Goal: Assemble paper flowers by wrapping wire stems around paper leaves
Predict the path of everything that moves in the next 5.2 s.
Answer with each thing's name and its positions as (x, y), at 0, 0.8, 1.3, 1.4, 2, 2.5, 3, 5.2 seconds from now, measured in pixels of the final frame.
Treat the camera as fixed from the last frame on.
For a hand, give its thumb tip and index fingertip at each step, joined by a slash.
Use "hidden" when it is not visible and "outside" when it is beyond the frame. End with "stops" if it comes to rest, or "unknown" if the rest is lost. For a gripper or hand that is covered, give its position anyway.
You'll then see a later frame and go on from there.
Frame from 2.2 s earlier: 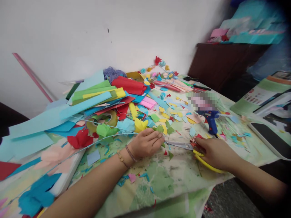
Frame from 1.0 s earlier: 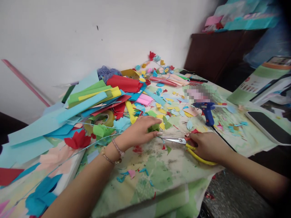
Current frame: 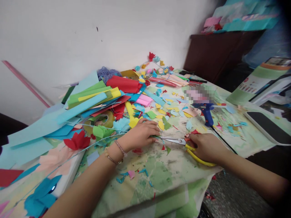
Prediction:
paper flower garland on blue wire stem: (102, 132) (102, 135) (102, 136) (101, 135) (100, 137) (99, 142) (100, 142) (84, 156)
scissors with yellow and red handles: (187, 145) (195, 141) (195, 147) (193, 148) (190, 148) (179, 148) (176, 146) (170, 136)
left hand: (158, 140)/(161, 138) (158, 134)/(157, 138) (160, 135)/(158, 138) (159, 135)/(158, 138) (158, 134)/(159, 135) (158, 135)/(156, 132) (158, 137)/(157, 128) (153, 121)/(155, 125)
right hand: (190, 142)/(193, 145) (194, 143)/(199, 140) (191, 150)/(201, 153) (190, 152)/(201, 154) (188, 154)/(200, 154) (180, 153)/(190, 155) (176, 152)/(185, 153) (171, 142)/(176, 142)

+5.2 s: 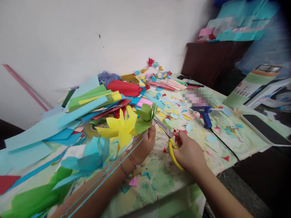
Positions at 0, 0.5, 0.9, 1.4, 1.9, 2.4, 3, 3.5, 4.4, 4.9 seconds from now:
paper flower garland on blue wire stem: (89, 159) (91, 148) (92, 141) (75, 133) (48, 130) (29, 125) (47, 120) (58, 117) (59, 116) (49, 115)
scissors with yellow and red handles: (171, 138) (164, 131) (162, 128) (173, 121) (179, 132) stops
right hand: (172, 144)/(177, 144) (167, 136)/(169, 135) (164, 132)/(167, 133) (175, 125)/(178, 126) (167, 117)/(165, 113) (162, 125)/(152, 150) (168, 154)/(152, 180) (164, 151)/(153, 180) (168, 152)/(155, 178) (165, 150)/(152, 176)

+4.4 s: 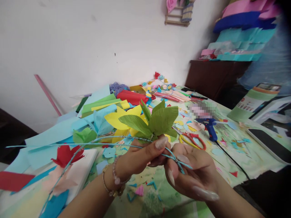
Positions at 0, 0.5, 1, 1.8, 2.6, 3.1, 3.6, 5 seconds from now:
paper flower garland on blue wire stem: (100, 124) (95, 122) (99, 110) (99, 114) (98, 115) (99, 115) (98, 115) (93, 116)
left hand: (165, 140)/(158, 162) (170, 137)/(156, 164) (171, 131)/(158, 157) (173, 132)/(159, 158) stops
right hand: (180, 158)/(171, 176) (177, 156)/(168, 175) (178, 154)/(167, 168) (178, 153)/(170, 167) (177, 151)/(171, 167) (170, 145)/(168, 170) (176, 151)/(170, 164) (176, 150)/(171, 164)

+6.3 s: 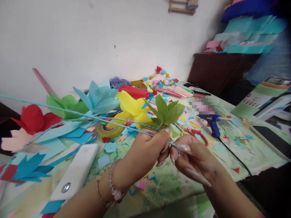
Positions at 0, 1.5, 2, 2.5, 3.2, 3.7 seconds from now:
paper flower garland on blue wire stem: (96, 103) (107, 112) (109, 110) (106, 112) (106, 112) (105, 107)
left hand: (169, 129)/(162, 154) (166, 125)/(158, 147) (165, 127)/(157, 149) unknown
right hand: (176, 144)/(171, 159) (175, 139)/(169, 153) (174, 140)/(170, 155) (173, 139)/(169, 154) (174, 141)/(169, 156) (177, 133)/(164, 147)

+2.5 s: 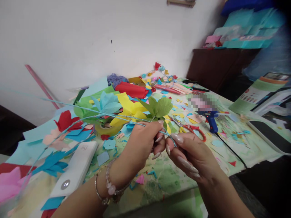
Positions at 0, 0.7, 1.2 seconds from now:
right hand: (171, 134)/(167, 149) (172, 136)/(167, 151) (175, 128)/(163, 142)

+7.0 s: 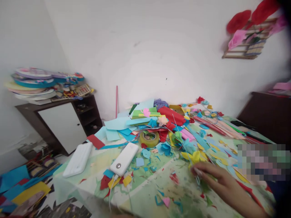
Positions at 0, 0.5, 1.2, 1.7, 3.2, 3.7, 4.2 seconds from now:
paper flower garland on blue wire stem: (178, 139) (174, 134) (172, 116) (168, 110) (160, 133) (152, 158) (151, 164)
left hand: (144, 182)/(144, 173) (161, 137)/(164, 135) (170, 108)/(168, 105) (174, 111)/(177, 102) (159, 132)/(158, 134) (146, 135)/(154, 126) outside
right hand: (197, 172)/(191, 172) (188, 147)/(187, 150) (175, 148)/(174, 143) (203, 148)/(196, 142) (211, 173)/(208, 167) (204, 167)/(198, 159) (216, 187)/(196, 170)

